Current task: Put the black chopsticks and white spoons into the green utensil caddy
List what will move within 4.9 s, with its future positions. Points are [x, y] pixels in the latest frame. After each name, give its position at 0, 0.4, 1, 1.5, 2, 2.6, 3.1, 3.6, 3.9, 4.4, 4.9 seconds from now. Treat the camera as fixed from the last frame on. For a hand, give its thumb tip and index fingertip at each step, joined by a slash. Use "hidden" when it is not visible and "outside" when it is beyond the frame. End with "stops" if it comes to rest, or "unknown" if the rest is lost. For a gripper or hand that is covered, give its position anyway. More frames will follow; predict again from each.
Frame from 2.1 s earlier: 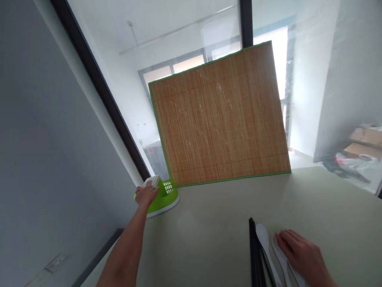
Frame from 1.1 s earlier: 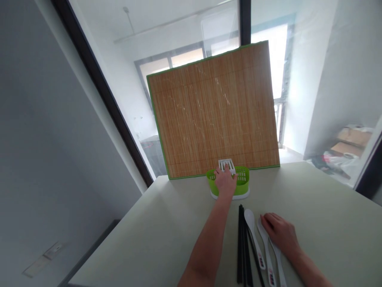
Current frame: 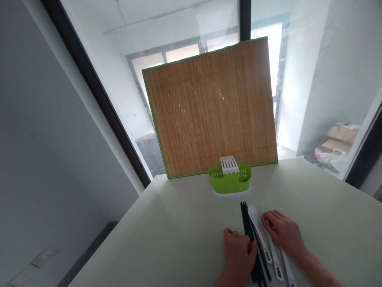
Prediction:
pair of black chopsticks: hidden hidden [250, 245] [243, 220] [225, 214] [221, 202] [215, 159] [218, 163] stops
left hand: [254, 242]/[252, 249] [234, 229]/[238, 241] [236, 230]/[239, 241] [235, 223]/[238, 222] [226, 213]/[227, 210] [220, 197]/[220, 195] [215, 154]/[213, 154] unknown
right hand: [263, 219]/[265, 223] [247, 238]/[253, 237] [250, 232]/[247, 238] [242, 222]/[245, 228] [227, 225]/[223, 225] [235, 220]/[232, 218] [253, 198]/[251, 197] [250, 200]/[248, 201] [250, 201]/[247, 201] [250, 200]/[247, 201] [243, 218]/[245, 219]

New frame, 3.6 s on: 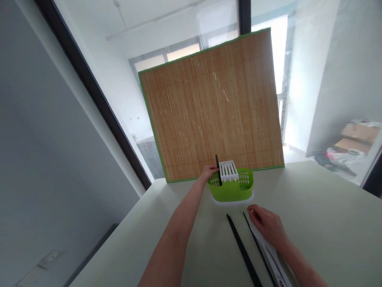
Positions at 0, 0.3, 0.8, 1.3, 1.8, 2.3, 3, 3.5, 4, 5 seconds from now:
pair of black chopsticks: [244, 251] [244, 251] [244, 251] [244, 251] [249, 262] [245, 259] [241, 224] [234, 227] [222, 216] [216, 171]
right hand: [251, 213]/[249, 212] [251, 213]/[248, 213] [251, 213]/[249, 212] [243, 233]/[245, 234] [248, 245]/[247, 247] [246, 239]/[244, 241] [242, 226]/[241, 223] [236, 233]/[233, 234] [237, 234]/[232, 230] [239, 229]/[235, 230]

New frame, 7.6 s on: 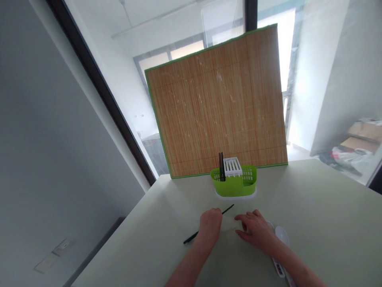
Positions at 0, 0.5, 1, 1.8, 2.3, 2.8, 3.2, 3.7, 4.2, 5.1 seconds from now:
pair of black chopsticks: hidden [238, 210] [239, 212] [208, 151] [217, 166] stops
white plastic spoon: [277, 265] [277, 265] [277, 265] [277, 265] [277, 265] [277, 265] [277, 265] [265, 236] [257, 223] [216, 162]
right hand: [240, 230]/[237, 222] [238, 224]/[239, 228] [238, 227]/[238, 230] [240, 222]/[240, 224] [241, 224]/[240, 227] [242, 223]/[241, 226] [261, 208]/[261, 207] [256, 210]/[257, 213] [257, 210]/[251, 204] [255, 207]/[254, 207]

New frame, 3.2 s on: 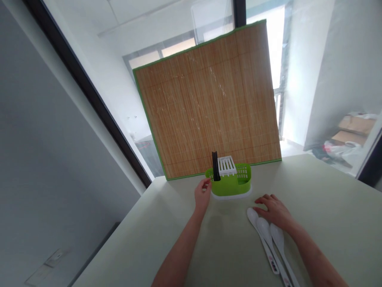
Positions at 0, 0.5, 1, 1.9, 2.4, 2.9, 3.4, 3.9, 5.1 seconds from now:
white plastic spoon: [262, 238] [257, 239] [249, 229] [208, 163] [210, 169] stops
white plastic spoon: [272, 247] [272, 247] [272, 247] [272, 247] [272, 247] [272, 247] [272, 247] [270, 246] [200, 167]
left hand: [210, 183]/[210, 180] [227, 210]/[229, 206] [242, 210]/[244, 205] [200, 152]/[200, 152] [205, 162]/[205, 163] [207, 166]/[206, 166] [223, 208]/[226, 201] [234, 221]/[239, 218] [195, 163]/[194, 164]
right hand: [255, 207]/[256, 204] [250, 209]/[251, 211] [250, 209]/[244, 203] [249, 205]/[248, 206] [249, 207]/[248, 208] [251, 210]/[248, 211] [257, 217]/[256, 215] [262, 222]/[261, 223] [250, 209]/[246, 206]

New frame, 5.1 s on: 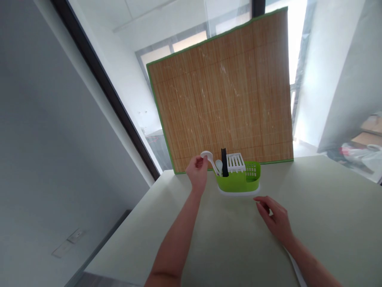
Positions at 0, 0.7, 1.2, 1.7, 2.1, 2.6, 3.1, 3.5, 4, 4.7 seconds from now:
white plastic spoon: [212, 161] [219, 165] stops
white plastic spoon: [295, 267] [295, 267] [295, 267] [295, 267] [295, 267] [295, 267] [265, 238] [244, 236] [217, 181] [217, 166]
left hand: [205, 157]/[205, 159] [215, 163]/[214, 166] [215, 164]/[212, 159] [215, 161]/[214, 163] [212, 167]/[211, 166] [236, 212]/[239, 209] [238, 215]/[239, 210] [241, 221]/[240, 212] [214, 174]/[214, 176] [215, 166]/[214, 168]
right hand: [259, 206]/[255, 202] [254, 207]/[252, 208] [255, 206]/[253, 208] [255, 205]/[253, 208] [260, 201]/[258, 201] [281, 216]/[280, 211] [266, 210]/[266, 211] [249, 215]/[245, 211] [257, 217]/[254, 209] [253, 215]/[249, 213]

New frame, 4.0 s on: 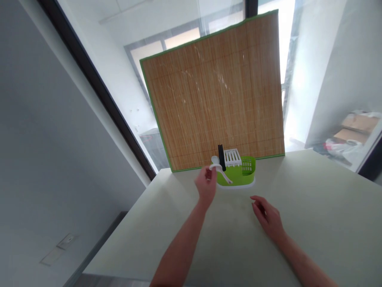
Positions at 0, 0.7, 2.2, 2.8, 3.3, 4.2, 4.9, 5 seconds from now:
green utensil caddy: [235, 171] [235, 171] [235, 171] [232, 171] [252, 163] [294, 156] [299, 154] [299, 154]
pair of black chopsticks: [223, 157] [223, 157] [223, 157] [223, 157] [244, 146] [286, 142] stops
pair of black chopsticks: [221, 157] [221, 157] [221, 157] [221, 157] [243, 146] [284, 141] stops
pair of black chopsticks: [220, 157] [220, 157] [220, 157] [220, 157] [242, 147] [283, 142] stops
white plastic spoon: [215, 161] [215, 161] [215, 161] [215, 161] [238, 151] [279, 145] stops
white plastic spoon: [214, 161] [214, 161] [214, 161] [214, 161] [237, 151] [278, 146] stops
white plastic spoon: [221, 171] [216, 161] [212, 161] [212, 161] [236, 150] [277, 145] stops
left hand: [214, 169]/[214, 171] [213, 162]/[212, 164] [238, 219]/[235, 221] [238, 220]/[235, 222] [236, 218]/[234, 221] stops
right hand: [254, 206]/[251, 200] [251, 205]/[247, 204] [237, 180]/[247, 166] [225, 164]/[236, 153] [255, 150]/[265, 145] [301, 145]/[314, 139] [236, 211]/[238, 215] [237, 211]/[238, 215]

